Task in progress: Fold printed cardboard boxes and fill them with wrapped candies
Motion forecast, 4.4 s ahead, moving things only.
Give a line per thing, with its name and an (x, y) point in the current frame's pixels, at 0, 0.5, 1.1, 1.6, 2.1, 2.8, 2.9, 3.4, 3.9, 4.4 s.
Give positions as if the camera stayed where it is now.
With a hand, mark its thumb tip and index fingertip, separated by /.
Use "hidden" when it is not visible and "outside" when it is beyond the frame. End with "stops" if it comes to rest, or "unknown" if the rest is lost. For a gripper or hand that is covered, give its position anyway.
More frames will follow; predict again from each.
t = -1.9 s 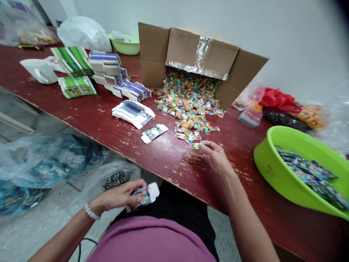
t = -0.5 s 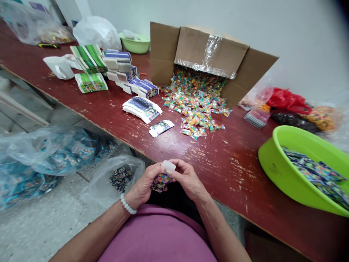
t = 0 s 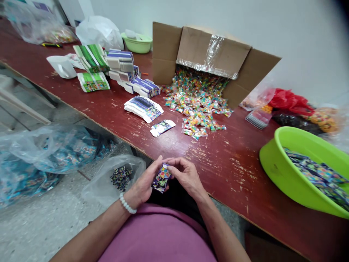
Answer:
purple printed candy box: (163, 127) (163, 127) (163, 127) (164, 126) (174, 145) (172, 158) (169, 161) (170, 170) (175, 169) (172, 165)
left hand: (163, 156)/(174, 160) (164, 158)/(171, 162) (130, 151)/(130, 147) (163, 132)/(157, 126) (171, 152)/(168, 142) (175, 168)/(177, 162) (175, 172)/(176, 168) (179, 185)/(176, 181) (179, 186)/(176, 178) (184, 170)/(179, 171)
right hand: (167, 166)/(167, 167) (166, 167)/(165, 169) (175, 162)/(176, 155) (174, 163)/(173, 160) (182, 152)/(184, 145) (180, 154)/(179, 155) (178, 156)/(177, 158) (176, 167)/(179, 171) (179, 180)/(173, 176) (179, 159)/(178, 166)

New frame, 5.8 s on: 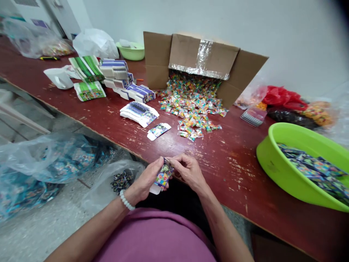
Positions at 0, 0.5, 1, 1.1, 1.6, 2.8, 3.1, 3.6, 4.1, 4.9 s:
purple printed candy box: (163, 175) (163, 176) (164, 175) (164, 175) (165, 176) (144, 203) (154, 174) (162, 175) (159, 178) (159, 181)
wrapped candy: hidden hidden hidden hidden hidden (198, 135) (183, 154) (171, 163) (164, 168) hidden
left hand: (166, 157)/(172, 165) (168, 160)/(174, 161) (171, 158)/(177, 156) (170, 157)/(176, 155) (171, 159)/(175, 157) (141, 203)/(146, 198) (157, 179)/(159, 173) (168, 182)/(169, 172) (160, 162)/(169, 164) (163, 163)/(169, 161)
right hand: (170, 161)/(170, 164) (170, 163)/(170, 165) (172, 163)/(173, 167) (172, 163)/(173, 166) (172, 164)/(173, 168) (199, 139)/(196, 139) (191, 150)/(188, 150) (176, 160)/(173, 160) (172, 166)/(167, 167) (166, 168)/(164, 169)

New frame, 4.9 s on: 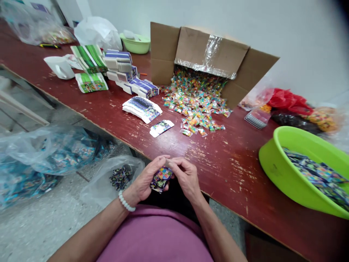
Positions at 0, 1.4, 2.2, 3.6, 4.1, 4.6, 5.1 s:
purple printed candy box: (161, 178) (156, 179) (123, 165) hidden hidden hidden hidden
purple printed candy box: (162, 127) (162, 127) (162, 127) (166, 142) (170, 144) (169, 166) (170, 160)
left hand: (167, 160)/(172, 158) (163, 159)/(171, 166) (123, 152)/(129, 152) (162, 149)/(156, 140) (163, 150)/(156, 136) (178, 184)/(176, 176) (177, 165)/(176, 162)
right hand: (169, 165)/(167, 167) (162, 169)/(162, 171) (139, 173)/(147, 144) (166, 140)/(172, 136) (178, 141)/(182, 143) (174, 173)/(174, 169) (179, 157)/(180, 166)

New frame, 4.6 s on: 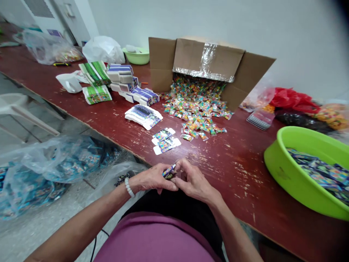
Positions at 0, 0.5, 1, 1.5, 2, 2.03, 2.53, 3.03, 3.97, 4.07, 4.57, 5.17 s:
purple printed candy box: (169, 172) (170, 166) (170, 174) (168, 179) (168, 179) (168, 179) (167, 177) (165, 175) (145, 187) (149, 183) (159, 183) (158, 185)
wrapped candy: hidden hidden hidden hidden hidden hidden hidden hidden (193, 148) (181, 157) hidden hidden
left hand: (178, 190)/(177, 183) (177, 172)/(176, 168) (171, 168)/(170, 160) (172, 167)/(167, 157) (169, 157)/(180, 171) (169, 156)/(180, 172) (172, 160)/(180, 169) (168, 155)/(179, 163) (147, 193)/(148, 187) (154, 186)/(155, 181) (166, 178)/(169, 173) (166, 172)/(167, 173)
right hand: (174, 180)/(174, 175) (178, 163)/(180, 172) (177, 163)/(176, 161) (177, 164)/(177, 165) (173, 165)/(173, 165) (173, 164)/(173, 165) (175, 166)/(175, 169) unknown

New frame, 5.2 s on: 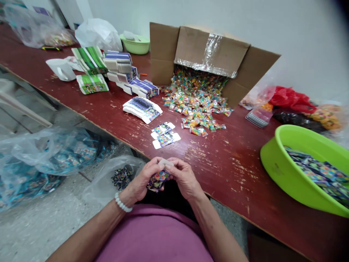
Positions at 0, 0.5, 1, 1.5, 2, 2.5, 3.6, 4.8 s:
purple printed candy box: (166, 139) (166, 139) (166, 139) (166, 140) (162, 145) (165, 162) (163, 178) (171, 166)
left hand: (167, 166)/(167, 167) (163, 158)/(171, 159) (162, 161)/(169, 158) (121, 159)/(121, 156) (148, 150)/(148, 142) (159, 159)/(152, 165) (174, 185)/(171, 190) (178, 175)/(177, 177)
right hand: (166, 167)/(167, 168) (164, 168)/(164, 168) (155, 182)/(159, 169) (172, 139)/(178, 133) (172, 144)/(176, 141) (176, 153)/(172, 151) (167, 171)/(167, 168) (177, 160)/(177, 169)

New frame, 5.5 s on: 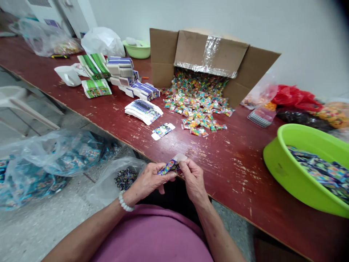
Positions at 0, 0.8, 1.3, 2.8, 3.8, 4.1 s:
purple printed candy box: (170, 167) (173, 169) (174, 168) (169, 177) (164, 157) (157, 159)
wrapped candy: (196, 132) (196, 132) (196, 132) (196, 132) (193, 133) (192, 138)
left hand: (177, 174)/(173, 179) (171, 169)/(168, 179) (174, 168)/(167, 152) (173, 160)/(179, 173) (169, 157)/(168, 153) (162, 155)/(157, 145)
right hand: (181, 162)/(178, 170) (183, 163)/(180, 170) (180, 162)/(185, 154) (176, 161)/(177, 163) (194, 136)/(197, 134) (194, 139)/(198, 140)

